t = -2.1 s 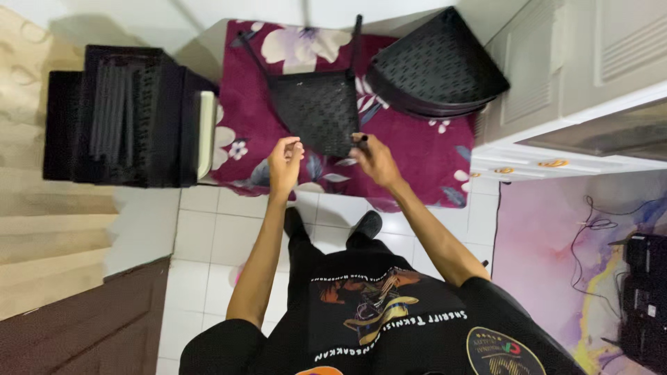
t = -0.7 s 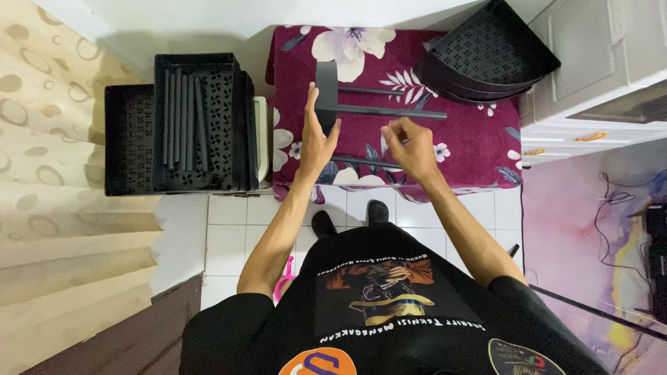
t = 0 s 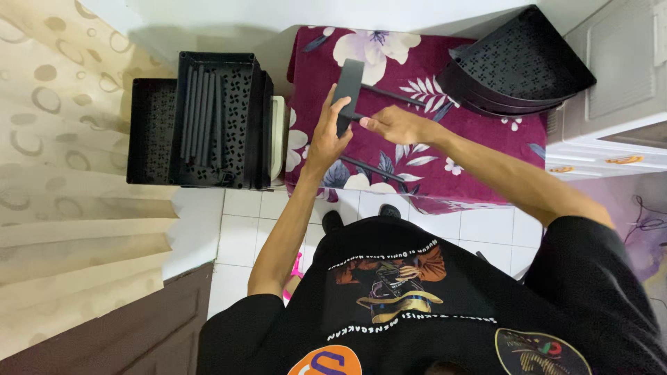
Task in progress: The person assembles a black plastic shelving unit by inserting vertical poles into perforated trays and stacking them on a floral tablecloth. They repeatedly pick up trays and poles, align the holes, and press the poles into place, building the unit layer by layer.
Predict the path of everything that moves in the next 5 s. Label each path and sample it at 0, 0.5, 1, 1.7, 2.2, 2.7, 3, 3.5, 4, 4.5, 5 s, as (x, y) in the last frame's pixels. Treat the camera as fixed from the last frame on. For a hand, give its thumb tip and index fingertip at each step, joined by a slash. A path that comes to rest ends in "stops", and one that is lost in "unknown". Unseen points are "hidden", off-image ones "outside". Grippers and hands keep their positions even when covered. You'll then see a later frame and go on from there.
black perforated corner tray: (347, 96) (367, 38) (343, 63) (338, 73) (343, 73) (347, 60) (360, 91) (374, 80) (380, 95) (374, 106) (366, 103)
black plastic pole: (373, 170) (439, 31) (382, 125) (380, 145) (380, 146) (396, 116) (418, 75) (435, 85) (399, 154) (384, 153) (382, 143)
black plastic pole: (380, 124) (379, 130) (314, 159) (292, 140) (291, 118) (364, 159) (408, 183) (375, 186) (315, 133) (312, 102) (300, 97)
black plastic pole: (393, 96) hidden hidden (357, 110) (364, 106) (327, 167) (311, 185) (310, 93) (356, 37) (377, 38) (366, 35)
left hand: (350, 130)/(348, 97) (356, 101)/(331, 68) (345, 70)/(337, 50) (344, 62)/(344, 51) (347, 59)/(349, 48) (307, 42)/(297, 32) (332, 56)/(324, 48) (267, 69)/(270, 59) (336, 137)/(322, 125) (327, 124)/(319, 113) (355, 146)/(349, 134)
right hand: (362, 122)/(388, 136) (353, 123)/(368, 135) (362, 103)/(372, 128) (372, 109)/(379, 137) (368, 117)/(376, 143) (377, 113)/(385, 127) (400, 83)/(413, 57) (429, 78)/(432, 83) (400, 125)/(401, 128) (378, 133)/(378, 134) (379, 133)/(377, 133)

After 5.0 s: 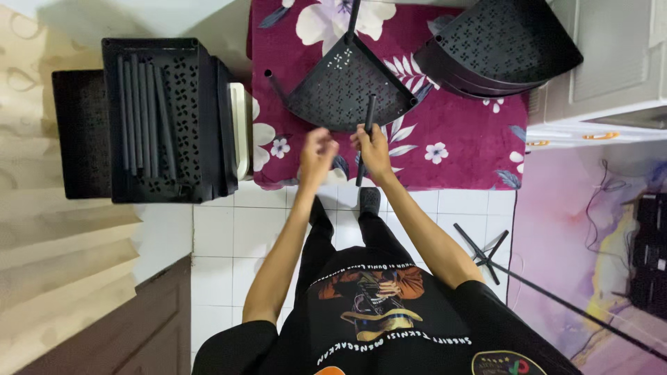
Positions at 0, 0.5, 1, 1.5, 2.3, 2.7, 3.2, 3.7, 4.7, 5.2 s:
black perforated corner tray: (349, 89) (349, 89) (349, 89) (349, 89) (349, 89) (349, 89) (348, 93) (346, 95) (338, 100) (338, 100)
black plastic pole: (365, 141) (345, 151) (254, 193) (148, 163) (158, 125) (156, 131) stops
black plastic pole: (276, 87) (276, 87) (276, 87) (276, 87) (276, 87) (276, 87) (271, 87) (255, 81) (148, 136) (166, 114)
left hand: (335, 143)/(327, 129) (349, 185)/(342, 173) (269, 225)/(256, 219) (157, 165)/(144, 166) (190, 128)/(175, 123) (271, 117)/(258, 92) (276, 102)/(270, 91) (277, 93)/(261, 88) (180, 139)/(167, 129) (187, 128)/(175, 126)
right hand: (360, 129)/(358, 128) (339, 157)/(339, 142) (250, 191)/(245, 164) (159, 184)/(146, 170) (271, 158)/(269, 149) (320, 144)/(322, 134) (321, 137)/(318, 133) (320, 138)/(318, 134) (207, 162)/(206, 161) (233, 156)/(235, 154)

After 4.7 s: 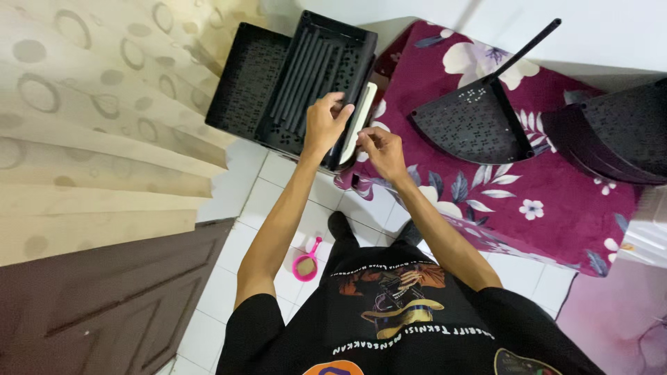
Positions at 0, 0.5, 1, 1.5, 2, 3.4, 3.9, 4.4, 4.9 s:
black perforated corner tray: (474, 125) (474, 125) (474, 125) (465, 125) (463, 153) (448, 165) (448, 167) (462, 159) (462, 159)
black plastic pole: (526, 49) (526, 49) (526, 49) (526, 49) (517, 84) (513, 93) (524, 79) (466, 94) (342, 105)
left hand: (352, 108)/(344, 97) (336, 106)/(327, 101) (381, 117)/(377, 111) (425, 162)/(421, 154) (465, 122)/(467, 100) (493, 110)/(488, 104) (522, 83)/(507, 79) (458, 118)/(444, 114) (342, 116)/(331, 114)
right hand: (363, 134)/(359, 135) (376, 140)/(375, 139) (458, 169)/(458, 169) (472, 171)/(474, 160) (462, 197)/(466, 188) (482, 145)/(486, 147) (486, 146)/(489, 149) (433, 140)/(434, 137) (389, 153)/(387, 149)

